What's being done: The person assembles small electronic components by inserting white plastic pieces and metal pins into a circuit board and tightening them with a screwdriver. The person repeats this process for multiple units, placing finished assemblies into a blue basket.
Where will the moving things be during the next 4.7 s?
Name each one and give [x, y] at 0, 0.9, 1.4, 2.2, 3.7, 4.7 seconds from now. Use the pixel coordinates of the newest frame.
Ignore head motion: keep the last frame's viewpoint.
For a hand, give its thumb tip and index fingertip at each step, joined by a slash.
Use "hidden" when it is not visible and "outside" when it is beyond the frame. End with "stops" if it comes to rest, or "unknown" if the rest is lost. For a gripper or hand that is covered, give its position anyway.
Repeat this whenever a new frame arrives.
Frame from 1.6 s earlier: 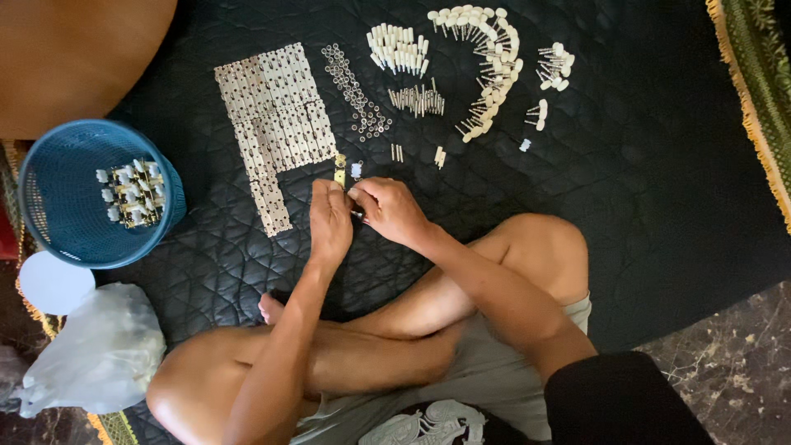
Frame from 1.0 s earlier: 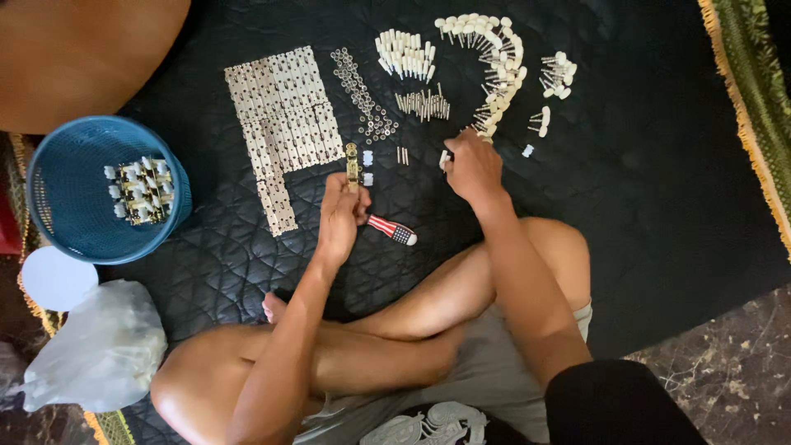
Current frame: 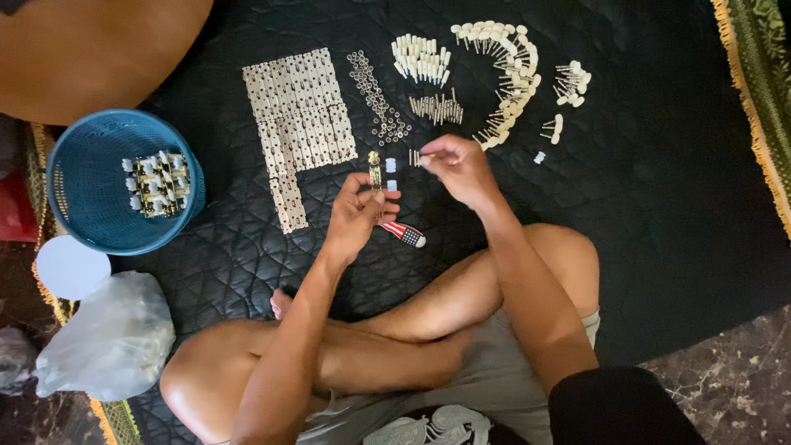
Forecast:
gold tuner plate assembly: [376, 179] [381, 188] [385, 193] [341, 180] [366, 181] [368, 180]
left hand: [380, 196]/[376, 183] [386, 199]/[378, 189] [392, 208]/[392, 193] [348, 182]/[346, 174] [368, 196]/[365, 182] [366, 199]/[364, 183]
right hand: [425, 164]/[426, 146] [386, 191]/[379, 178] [393, 202]/[388, 193] [388, 171]/[384, 171] [372, 183]/[367, 182] [374, 184]/[371, 181]

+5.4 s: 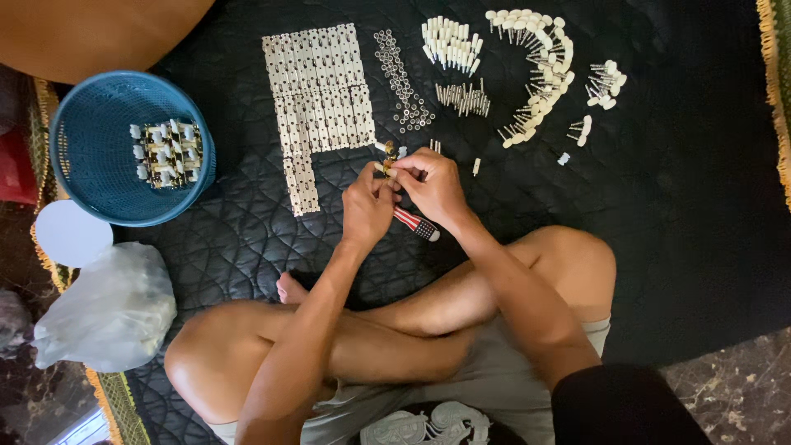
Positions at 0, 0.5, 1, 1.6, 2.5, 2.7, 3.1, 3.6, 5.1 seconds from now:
gold tuner plate assembly: [388, 168] [387, 168] [384, 174] [377, 171] [380, 169] [380, 168] [381, 170] [369, 166] [377, 169]
flag-patterned screwdriver: [413, 222] [413, 222] [413, 222] [413, 222] [413, 222] [413, 222] [413, 222] [404, 215] [415, 170]
left hand: [386, 183]/[377, 163] [392, 185]/[394, 173] [389, 180]/[388, 173] [384, 175]/[383, 169] [381, 185]/[387, 174] [382, 185]/[387, 172] [388, 181]/[390, 169] [376, 173]/[375, 167] [383, 178]/[380, 171]
right hand: [393, 171]/[393, 166] [397, 174]/[393, 168] [409, 164]/[406, 161] [403, 178]/[394, 159] [400, 183]/[383, 174] [403, 182]/[384, 173] [403, 179]/[386, 166] [409, 231]/[409, 207] [425, 177]/[416, 163]

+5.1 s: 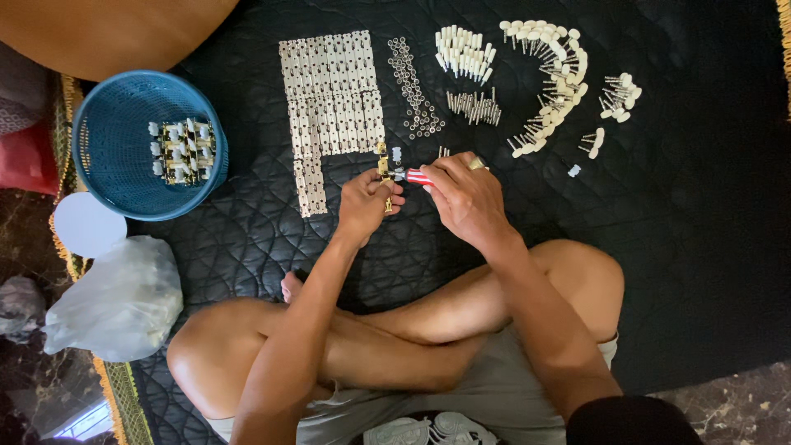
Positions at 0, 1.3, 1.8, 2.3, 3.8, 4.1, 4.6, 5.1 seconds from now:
gold tuner plate assembly: [384, 174] [381, 166] [378, 166] [381, 165] [381, 160] [379, 157] stops
left hand: [390, 183]/[387, 176] [376, 181]/[362, 157] [376, 180]/[362, 159] [374, 179]/[354, 154] [371, 176]/[354, 151] [368, 174]/[350, 148] stops
right hand: [431, 184]/[422, 170] [421, 197]/[423, 177] [421, 187]/[418, 177] [421, 189]/[422, 174] [423, 179]/[417, 178] [416, 182]/[419, 177] [421, 177]/[414, 179] [407, 194]/[420, 171]

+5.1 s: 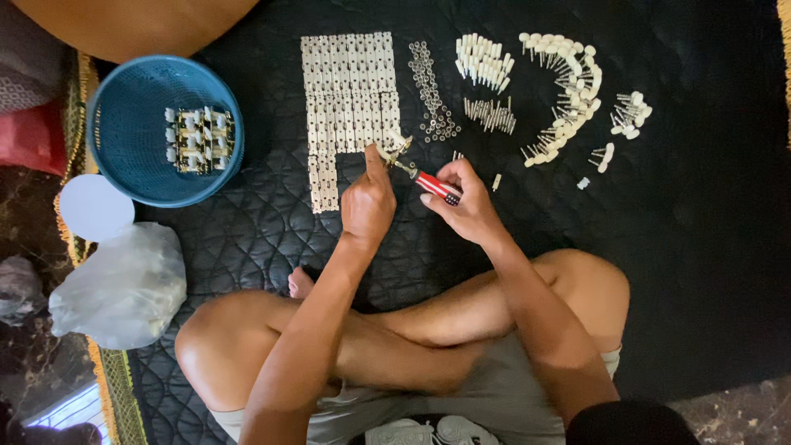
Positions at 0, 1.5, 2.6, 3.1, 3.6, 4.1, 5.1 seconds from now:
right hand: [424, 196]/[437, 174] [422, 198]/[435, 174] [422, 197]/[435, 172] [427, 191]/[430, 183] [436, 181]/[425, 182] [426, 189]/[429, 171] [429, 187]/[426, 195]

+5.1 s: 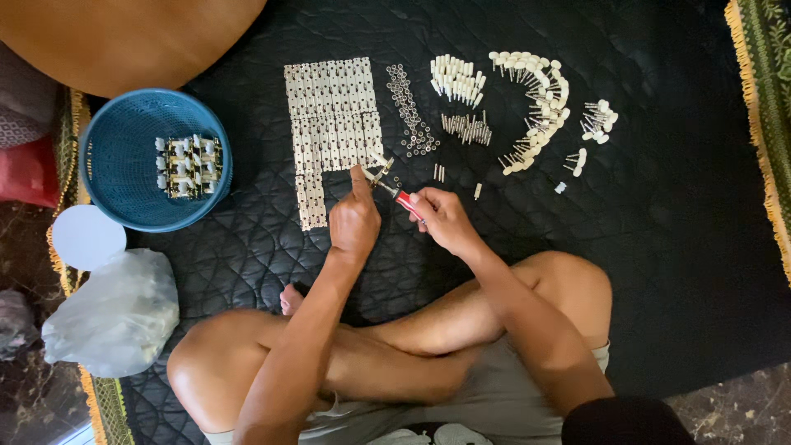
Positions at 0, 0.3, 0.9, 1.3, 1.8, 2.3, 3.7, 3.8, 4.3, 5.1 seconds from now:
gold tuner plate assembly: [378, 177] [380, 176] [382, 176] [366, 178] [364, 181] [369, 184] [396, 187] stops
flag-patterned screwdriver: [412, 205] [413, 205] [411, 213] [415, 219] [413, 236] [424, 242] stops
pale blue-white tuning key: [560, 188] [560, 188] [560, 188] [560, 188] [560, 188] hidden [436, 197] [425, 202] [418, 208] [418, 205]
left hand: [367, 194]/[353, 166] [370, 193]/[356, 165] [373, 190]/[357, 163] [369, 183]/[357, 165] [368, 185]/[366, 169] [372, 178]/[377, 175] [396, 193]/[401, 171] [397, 195]/[402, 174] [396, 200]/[402, 178] [394, 213]/[400, 175]
right hand: [411, 198]/[409, 207] [410, 198]/[410, 207] [408, 199]/[404, 206] [409, 223]/[418, 214] [409, 246]/[415, 235] [538, 187]/[543, 186] [436, 195]/[425, 184] [424, 203]/[416, 182] [417, 208]/[407, 201] [418, 203]/[405, 203]

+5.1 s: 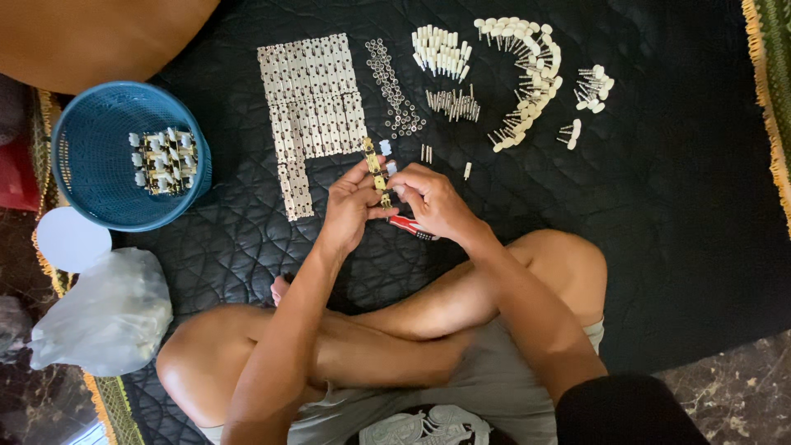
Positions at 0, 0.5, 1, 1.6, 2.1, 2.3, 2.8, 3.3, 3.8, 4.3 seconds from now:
right hand: [400, 187]/[386, 187] [403, 187]/[390, 195] [402, 196]/[393, 196] [396, 195]/[390, 185] [393, 195]/[387, 182] [392, 194]/[384, 184] [390, 196]/[388, 180] [391, 187]/[393, 199] [396, 191]/[394, 204] [386, 196]/[379, 183]

